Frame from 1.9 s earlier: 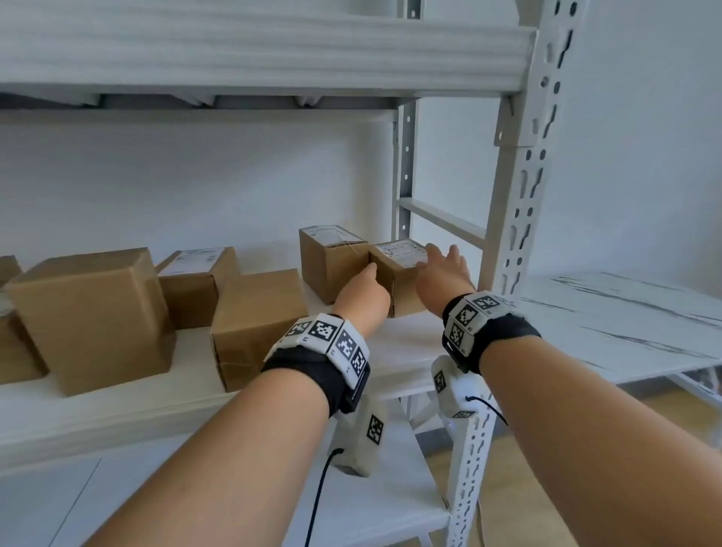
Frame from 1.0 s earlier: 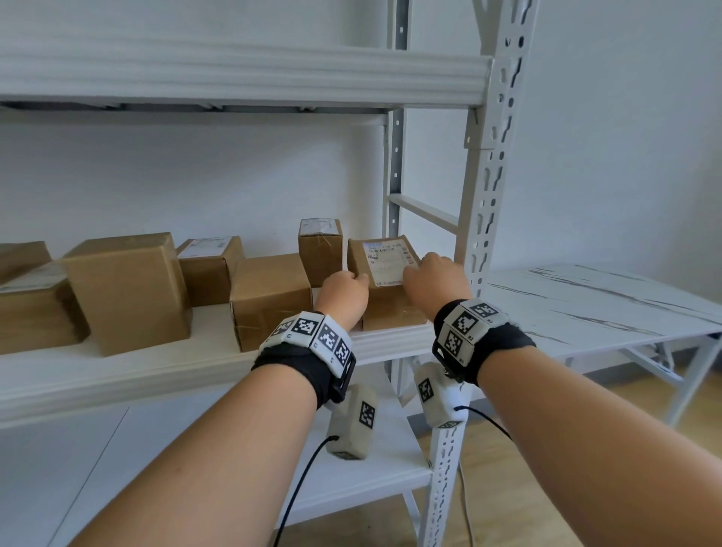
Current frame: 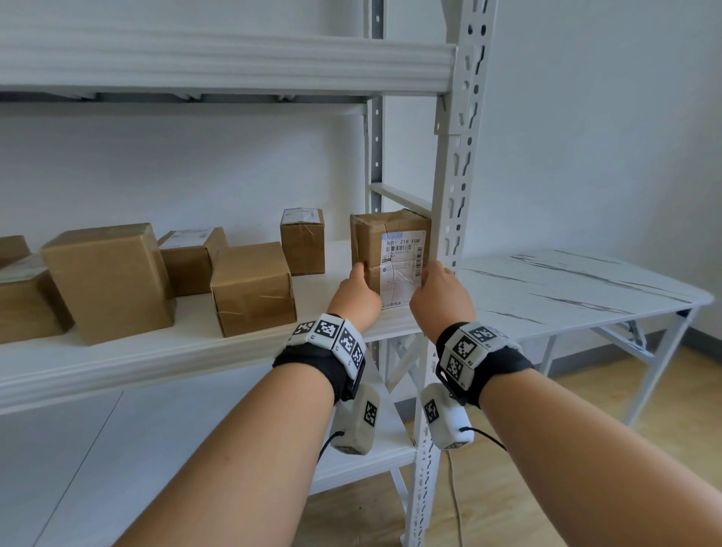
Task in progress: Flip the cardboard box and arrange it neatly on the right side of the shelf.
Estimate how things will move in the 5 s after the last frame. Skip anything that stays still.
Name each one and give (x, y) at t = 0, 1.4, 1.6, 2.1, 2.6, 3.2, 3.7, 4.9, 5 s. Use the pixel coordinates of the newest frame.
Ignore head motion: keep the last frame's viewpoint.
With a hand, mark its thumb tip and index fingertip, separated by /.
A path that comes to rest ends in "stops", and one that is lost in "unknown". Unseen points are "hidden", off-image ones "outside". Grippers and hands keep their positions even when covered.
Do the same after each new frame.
narrow cardboard box with blue-marked label: (302, 240) (291, 241) (292, 242) (290, 247) (293, 265) (303, 280) (304, 240) (318, 266) (320, 264)
left hand: (371, 293)/(367, 263) (258, 254)/(262, 254) (265, 252)/(270, 265) (259, 252)/(267, 264) (228, 247)/(246, 229) (269, 252)/(286, 274) (279, 266)/(282, 251) (310, 244)/(311, 218) (311, 243)/(311, 218)
right hand: (429, 291)/(424, 282) (287, 225)/(285, 207) (277, 231)/(289, 214) (275, 236)/(284, 228) (281, 253)/(286, 241) (331, 250)/(331, 253) (330, 267)/(335, 241) (380, 245)/(380, 212) (378, 250)/(376, 217)

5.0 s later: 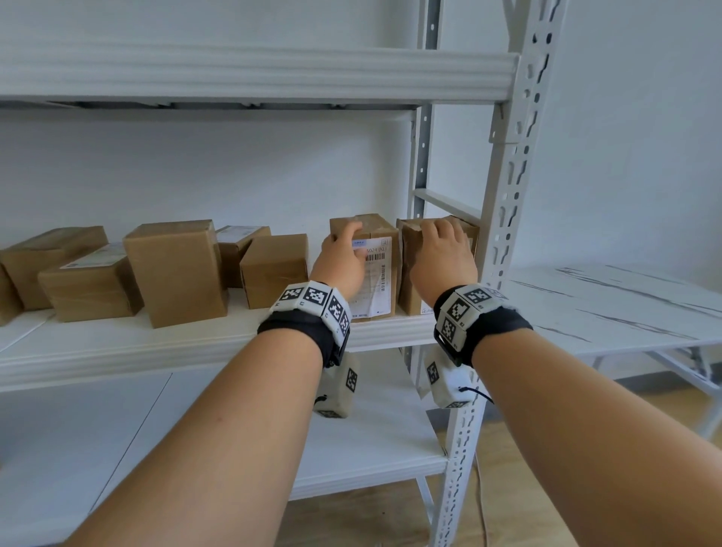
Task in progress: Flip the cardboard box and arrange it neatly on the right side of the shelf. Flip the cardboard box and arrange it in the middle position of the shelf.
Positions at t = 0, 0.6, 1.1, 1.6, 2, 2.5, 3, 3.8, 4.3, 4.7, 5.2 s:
cardboard box with red-marked label: (274, 270) (274, 270) (274, 270) (274, 270) (267, 271) (272, 289) (258, 296) (260, 293) (273, 289) (281, 265) (283, 271)
left hand: (360, 245)/(360, 221) (373, 242)/(373, 220) (326, 217)/(332, 217) (249, 254)/(235, 245) (241, 265)/(244, 288) (236, 268)/(246, 293) (217, 264)/(241, 280) (221, 276)/(226, 277) (251, 282)/(255, 291) (256, 295)/(246, 273) (259, 279)/(237, 233)
right hand: (424, 255)/(424, 223) (425, 249)/(420, 216) (417, 230)/(414, 191) (310, 251)/(309, 225) (296, 260)/(305, 251) (310, 264)/(314, 266) (294, 250)/(293, 281) (303, 264)/(304, 296) (307, 274)/(313, 299) (313, 291)/(317, 279) (331, 272)/(333, 251)

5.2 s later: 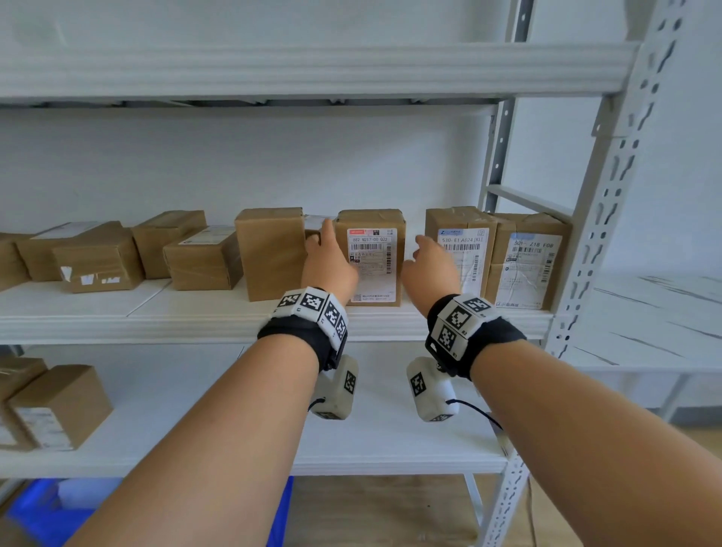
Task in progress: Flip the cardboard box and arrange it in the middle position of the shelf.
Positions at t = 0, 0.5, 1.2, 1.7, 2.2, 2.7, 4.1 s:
cardboard box with red-marked label: (371, 257) (381, 256) (403, 255) (395, 253) stops
small cardboard box with white label: (317, 228) (317, 228) (317, 228) (317, 228) (317, 228) (299, 242) (299, 277)
left hand: (348, 264)/(330, 220) (374, 250)/(379, 209) (398, 248)/(401, 207) (297, 235)/(304, 192) (284, 236)/(277, 208) (257, 228)/(251, 203) (263, 254)/(261, 273)
right hand: (416, 261)/(417, 241) (457, 238)/(453, 217) (459, 240)/(453, 215) (394, 224)/(381, 187) (327, 236)/(315, 205) (313, 242)/(305, 220) (314, 255)/(315, 247)

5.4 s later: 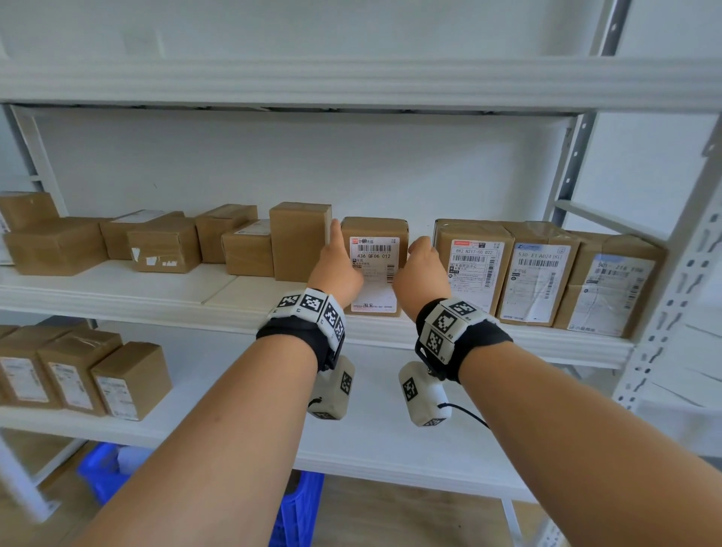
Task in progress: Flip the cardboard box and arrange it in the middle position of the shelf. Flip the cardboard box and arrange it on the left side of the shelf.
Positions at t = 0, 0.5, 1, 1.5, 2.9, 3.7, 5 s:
small cardboard box with white label: (373, 265) (378, 267) (402, 264) (403, 264) (401, 254) stops
tall cardboard box with white label: (300, 241) (300, 241) (300, 241) (300, 241) (295, 215) (273, 194) (286, 243)
left hand: (353, 271)/(335, 214) (378, 264)/(389, 219) (401, 258)/(415, 219) (400, 256)/(416, 219) (314, 232)/(322, 197) (256, 212)/(261, 200) (257, 252)/(265, 265)
right hand: (413, 270)/(414, 252) (462, 242)/(463, 213) (464, 247)/(463, 227) (466, 253)/(463, 222) (393, 230)/(385, 207) (317, 227)/(324, 207) (324, 258)/(332, 255)

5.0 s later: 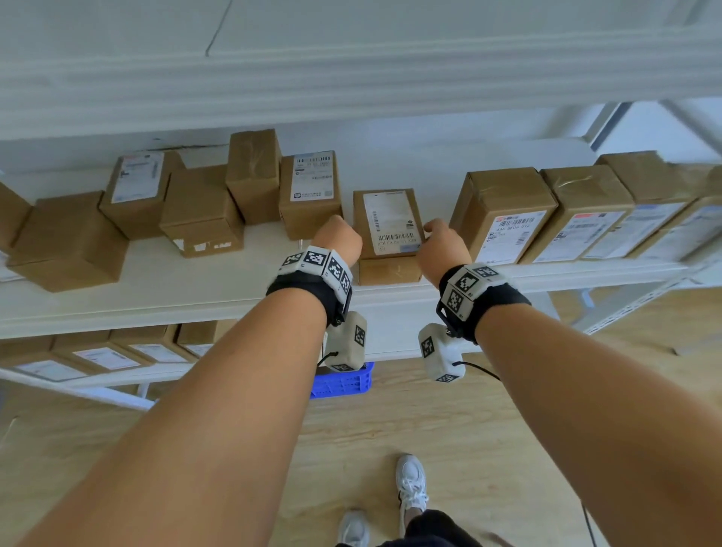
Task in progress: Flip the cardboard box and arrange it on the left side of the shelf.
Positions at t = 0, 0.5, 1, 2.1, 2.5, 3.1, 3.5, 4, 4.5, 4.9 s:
tall cardboard box with white label: (389, 235) (392, 237) (384, 243) (387, 231) (401, 220) (402, 219) (428, 219) (435, 221) stops
left hand: (344, 237)/(349, 242) (359, 230)/(346, 219) (363, 224)/(354, 209) (366, 233)/(360, 239) (369, 234)/(364, 227) (401, 197)/(396, 174) (431, 202)/(425, 180) (439, 202)/(433, 176) (317, 194)/(302, 177) (269, 205)/(256, 183)
right hand: (431, 243)/(428, 228) (398, 237)/(422, 236) (404, 229)/(416, 218) (416, 225)/(418, 217) (433, 235)/(436, 224) (500, 203)/(484, 190) (509, 215)/(498, 191) (512, 215)/(499, 190) (411, 183)/(397, 152) (324, 216)/(331, 203)

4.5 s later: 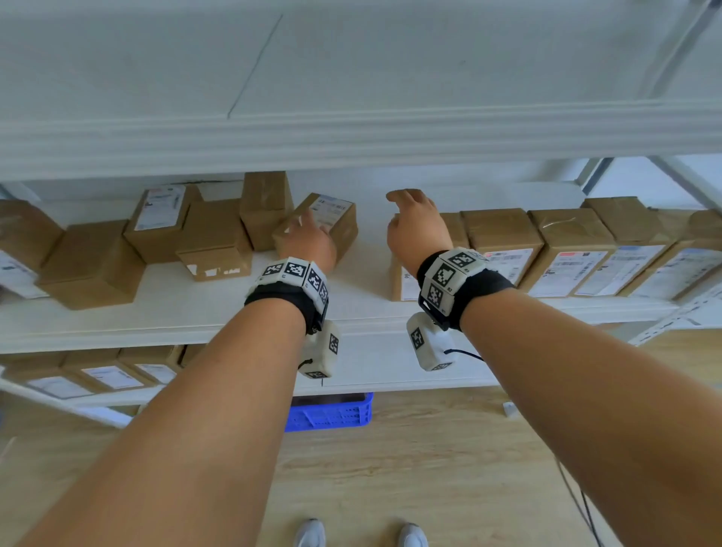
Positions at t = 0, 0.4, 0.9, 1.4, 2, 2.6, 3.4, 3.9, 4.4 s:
short cardboard box with white label: (322, 227) (317, 232) (315, 257) (317, 256) (319, 259) (326, 256) (363, 260) (362, 262) (355, 246)
left hand: (318, 228)/(306, 212) (275, 237)/(264, 217) (271, 242)/(277, 251) (280, 269)/(281, 266) (273, 268)/(275, 251) (315, 263)/(319, 220) (357, 269)/(357, 225) (335, 271)/(339, 214) (222, 256)/(231, 232)
right hand: (402, 221)/(391, 194) (324, 248)/(331, 237) (327, 248)/(340, 250) (335, 273)/(341, 263) (340, 285)/(347, 268) (398, 246)/(389, 213) (430, 265)/(416, 227) (420, 247)/(406, 215) (285, 226)/(279, 204)

